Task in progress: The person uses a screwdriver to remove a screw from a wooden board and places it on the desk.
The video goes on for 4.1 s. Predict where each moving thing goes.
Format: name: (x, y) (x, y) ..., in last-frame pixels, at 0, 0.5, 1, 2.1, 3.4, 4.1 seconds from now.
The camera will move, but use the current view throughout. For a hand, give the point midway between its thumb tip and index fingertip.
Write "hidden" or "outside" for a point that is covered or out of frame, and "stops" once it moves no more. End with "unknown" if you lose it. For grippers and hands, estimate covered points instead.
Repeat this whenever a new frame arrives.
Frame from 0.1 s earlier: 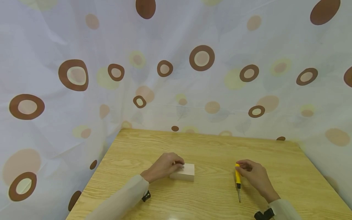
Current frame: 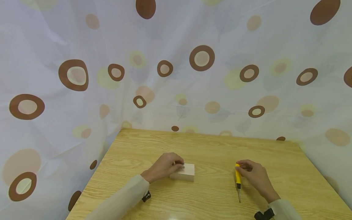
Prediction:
small dark metal screw: (182, 167) (182, 167) (182, 167) hidden (150, 171) (149, 175)
left hand: (188, 164) (188, 165) (188, 163) (185, 162) (159, 165) (157, 169)

